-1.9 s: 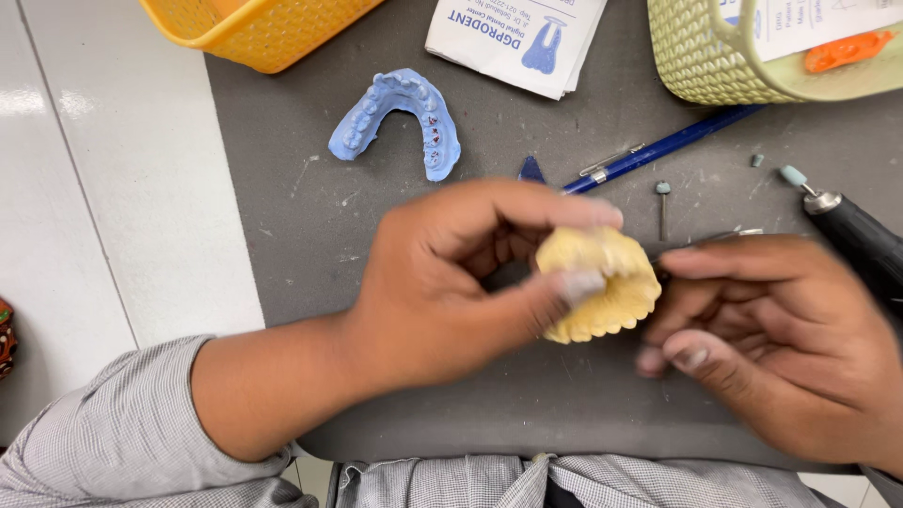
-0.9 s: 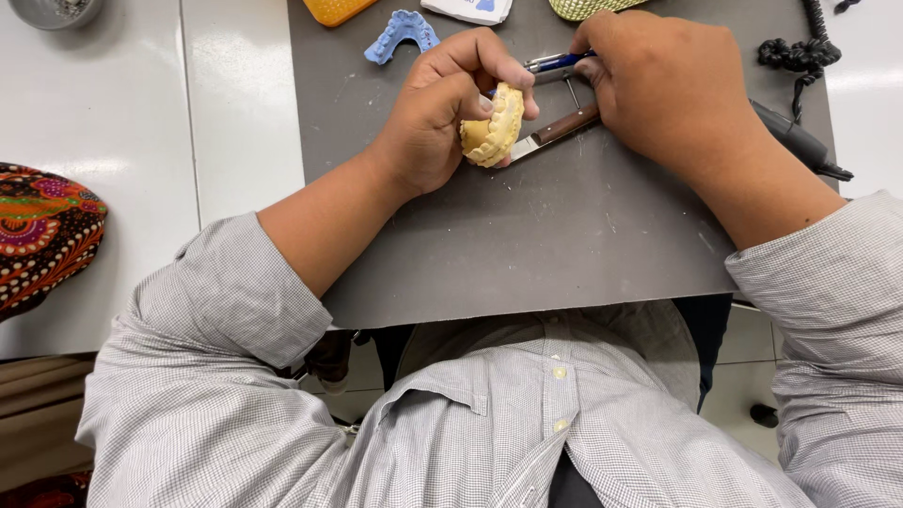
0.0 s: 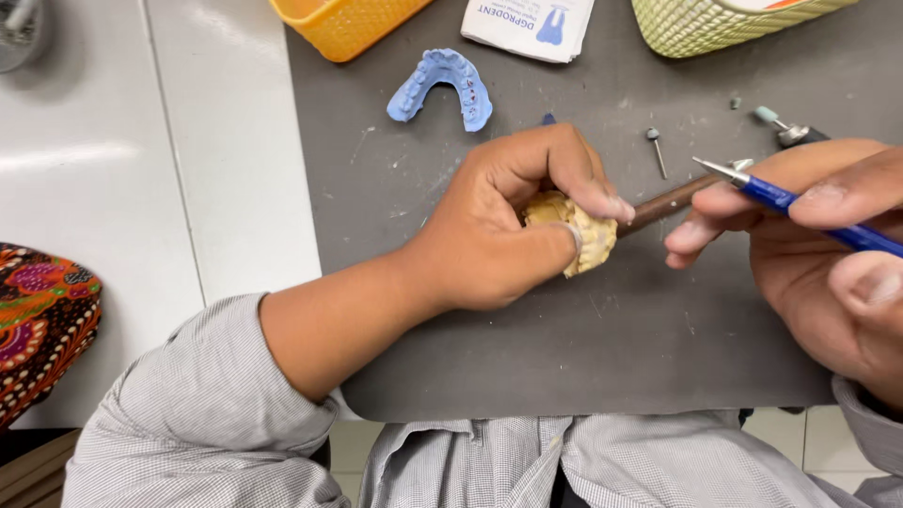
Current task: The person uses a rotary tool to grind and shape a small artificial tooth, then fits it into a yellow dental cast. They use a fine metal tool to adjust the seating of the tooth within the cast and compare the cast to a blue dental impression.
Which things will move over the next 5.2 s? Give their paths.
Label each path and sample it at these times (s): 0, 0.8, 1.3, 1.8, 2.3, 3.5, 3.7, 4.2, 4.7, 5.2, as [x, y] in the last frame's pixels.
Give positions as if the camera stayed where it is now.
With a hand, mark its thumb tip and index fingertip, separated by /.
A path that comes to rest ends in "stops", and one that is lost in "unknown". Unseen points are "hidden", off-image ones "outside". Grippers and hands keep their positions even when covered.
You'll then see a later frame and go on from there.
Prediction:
yellow dental cast: [578, 233] [565, 263] [563, 274] [591, 222] [585, 229] [588, 248] [589, 249] [586, 247] [588, 246] [599, 246]
blue pen-like tool with metal tip: [815, 214] [733, 324] [740, 327] [795, 299] [763, 291] [756, 308] [755, 309] [751, 304] [823, 229] [822, 304]
left hand: [574, 233]/[586, 228] [564, 244]/[627, 207] [572, 251]/[617, 200] [607, 273]/[615, 200] [600, 262]/[593, 222] [611, 288]/[601, 238] [609, 287]/[598, 239] [604, 279]/[593, 235] [592, 291]/[585, 245] [599, 286]/[586, 249]
right hand: [830, 260]/[815, 217] [695, 337]/[713, 299] [669, 317]/[662, 277] [717, 302]/[725, 262] [712, 285]/[719, 257] [697, 296]/[707, 280] [689, 293]/[695, 280] [670, 278]/[663, 258] [852, 227]/[797, 210] [761, 362]/[782, 345]

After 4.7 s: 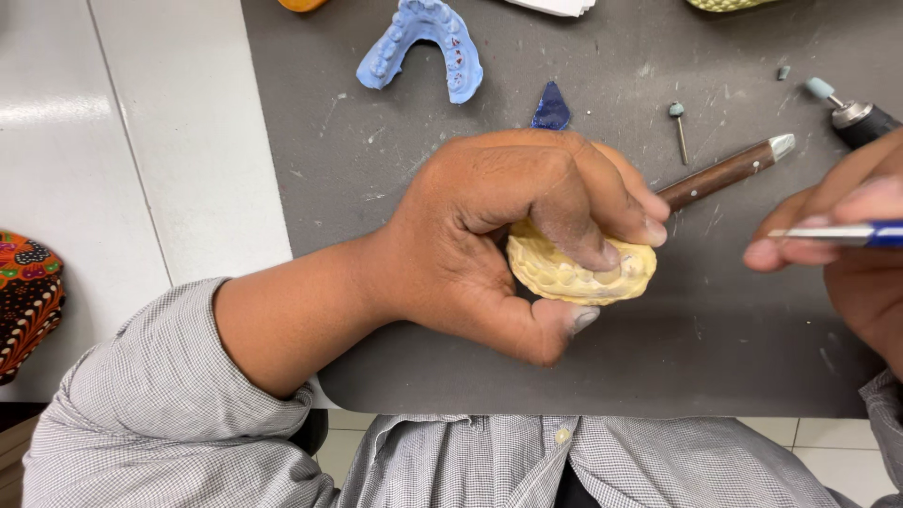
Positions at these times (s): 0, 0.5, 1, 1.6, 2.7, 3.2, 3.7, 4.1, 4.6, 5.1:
yellow dental cast: [580, 267] [592, 267] [591, 275] [589, 257] [594, 264] [590, 297] [592, 323] stops
blue pen-like tool with metal tip: [864, 234] [853, 320] [830, 376] [868, 335] [867, 227] [792, 252] [769, 270] [749, 285] stops
left hand: [583, 318]/[576, 268] [592, 313]/[576, 274] [596, 316]/[595, 278] [592, 299]/[597, 259] [600, 310]/[589, 272] [583, 340]/[594, 305] [579, 369]/[575, 328] [579, 371]/[576, 326] [584, 371]/[570, 329] [589, 372]/[575, 329]
right hand: [902, 238]/[835, 213] [777, 386]/[801, 362] [856, 310]/[844, 322] [895, 273]/[877, 296] outside/[869, 223] outside unknown

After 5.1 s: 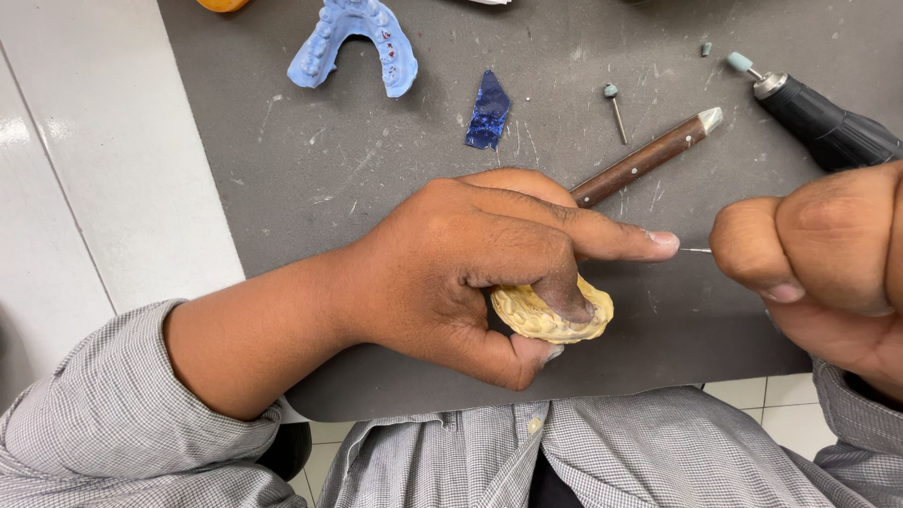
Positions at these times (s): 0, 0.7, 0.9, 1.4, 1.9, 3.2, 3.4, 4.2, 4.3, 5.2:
yellow dental cast: [550, 309] [550, 308] [551, 308] [552, 309] [555, 271] [553, 271] [553, 271] [556, 277] [556, 278] [566, 279]
blue pen-like tool with metal tip: [701, 250] [698, 248] [697, 250] [699, 250] [750, 271] [745, 351] [743, 348] [743, 362] [743, 360] [755, 359]
left hand: [547, 356]/[528, 317] [549, 353]/[526, 312] [550, 352]/[526, 312] [549, 353]/[526, 312] [562, 321]/[563, 268] [584, 308]/[584, 261] [586, 309]/[585, 261] [588, 315]/[584, 272] [588, 316]/[583, 272] [586, 318]/[588, 278]
right hand: [889, 291]/outside [891, 281]/[882, 310] [890, 278]/[875, 310] [897, 270]/[860, 309] outside/[855, 299] [674, 309]/[660, 264] [674, 315]/[655, 261] [676, 322]/[656, 279] [670, 317]/[651, 273] [674, 311]/[663, 293]

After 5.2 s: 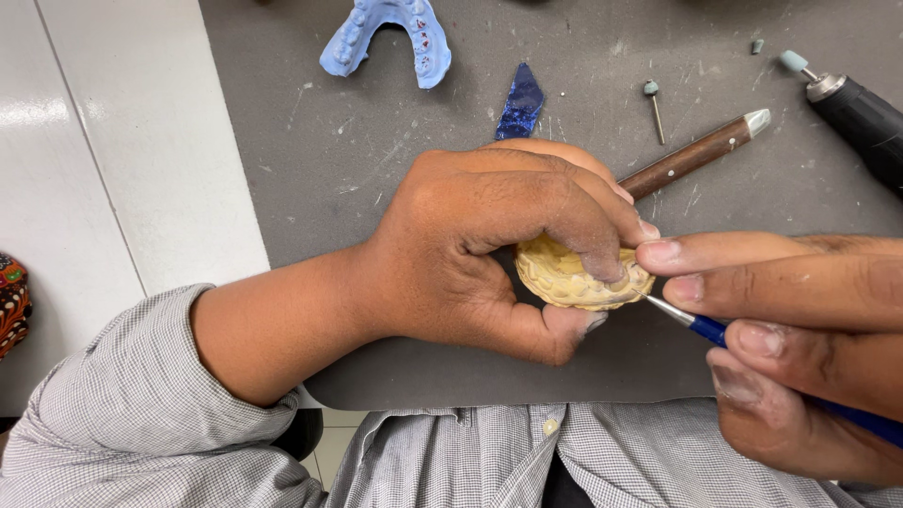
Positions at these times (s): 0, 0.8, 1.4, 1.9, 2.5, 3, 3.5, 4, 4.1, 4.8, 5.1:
blue pen-like tool with metal tip: [783, 378] [780, 385] [779, 388] [776, 388] [772, 384] [774, 395] [776, 394] [774, 393] [775, 395] [769, 404] [769, 405]
right hand: [698, 323]/[685, 302] [735, 328]/[670, 281] [727, 330]/[672, 279] [732, 338]/[678, 287] [719, 335]/[677, 291] [706, 346]/[676, 302] [711, 337]/[672, 292] [717, 346]/[679, 303] [719, 340]/[673, 293] [686, 356]/[668, 316] [679, 367]/[674, 327]

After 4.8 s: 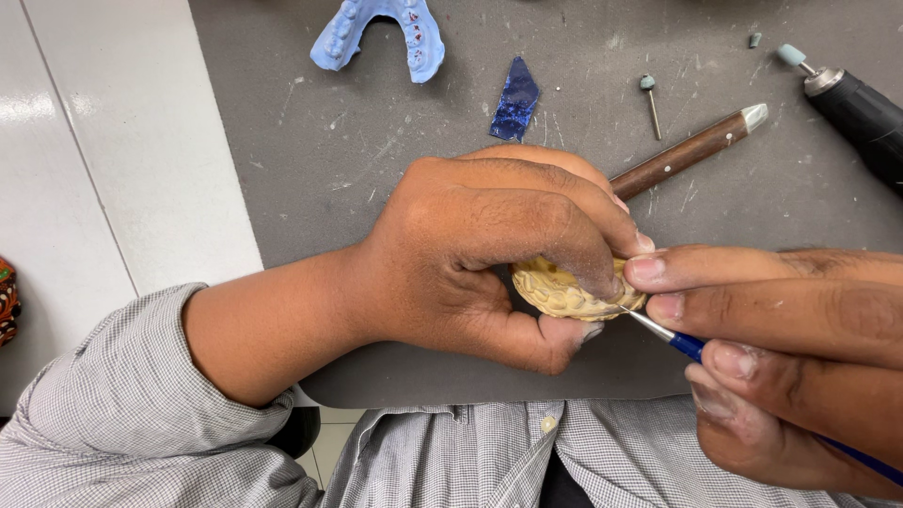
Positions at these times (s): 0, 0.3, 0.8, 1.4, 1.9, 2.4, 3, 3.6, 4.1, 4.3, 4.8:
blue pen-like tool with metal tip: [773, 402] [773, 403] [773, 400] [783, 397] [768, 396] [765, 398] [762, 404] [754, 415] [755, 409] stops
left hand: [597, 323]/[595, 284] [602, 321]/[595, 285] [598, 323]/[594, 288] [626, 329]/[581, 306] [623, 336]/[568, 309] [619, 334]/[562, 311] [618, 335]/[567, 309] [614, 334]/[558, 310] [617, 337]/[560, 311] [615, 341]/[559, 316] [617, 343]/[562, 321]
right hand: [687, 353]/[668, 313] [680, 365]/[675, 325] [697, 360]/[678, 319] [708, 363]/[715, 336] [701, 371]/[654, 284] [715, 365]/[677, 297] [690, 363]/[669, 321] [680, 363]/[658, 304] [676, 347]/[666, 315] [691, 351]/[665, 304] [701, 358]/[674, 303]

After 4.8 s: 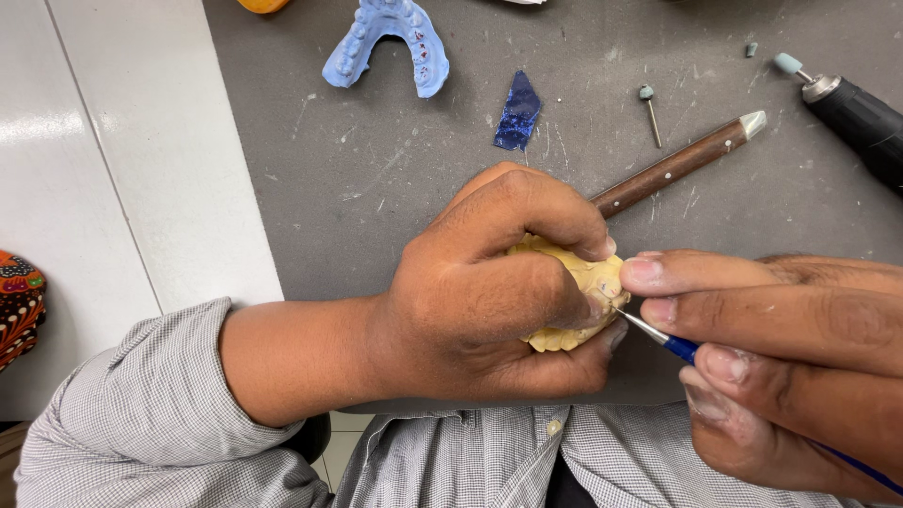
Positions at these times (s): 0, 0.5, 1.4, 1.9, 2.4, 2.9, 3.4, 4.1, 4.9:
yellow dental cast: [580, 289] [567, 279] [614, 147] [575, 198] [557, 159] [540, 165] [552, 184] stops
blue pen-like tool with metal tip: [769, 409] [778, 328] [806, 89] stops
black rotary tool: [861, 124] [861, 124] [861, 124] [861, 124] [861, 124] [861, 124] [861, 124] [843, 203] [787, 229]
small artificial tooth: hidden hidden hidden hidden [760, 395] [708, 402] [673, 386] [639, 369] [654, 425]
left hand: [625, 339]/[571, 316] [609, 356]/[566, 317] [639, 453]/[656, 319] [600, 334]/[577, 284] [577, 280]/[543, 214] [673, 408]/[670, 375] [590, 369]/[566, 355] [607, 388]/[604, 364] [622, 451]/[616, 423]
right hand: [711, 359]/[684, 304] [700, 222]/[728, 186] [772, 412]/[749, 279] [661, 355]/[738, 335] [743, 397]/[869, 427] [739, 404]/[829, 478] outside [698, 369]/[751, 300] [648, 389]/[795, 323]

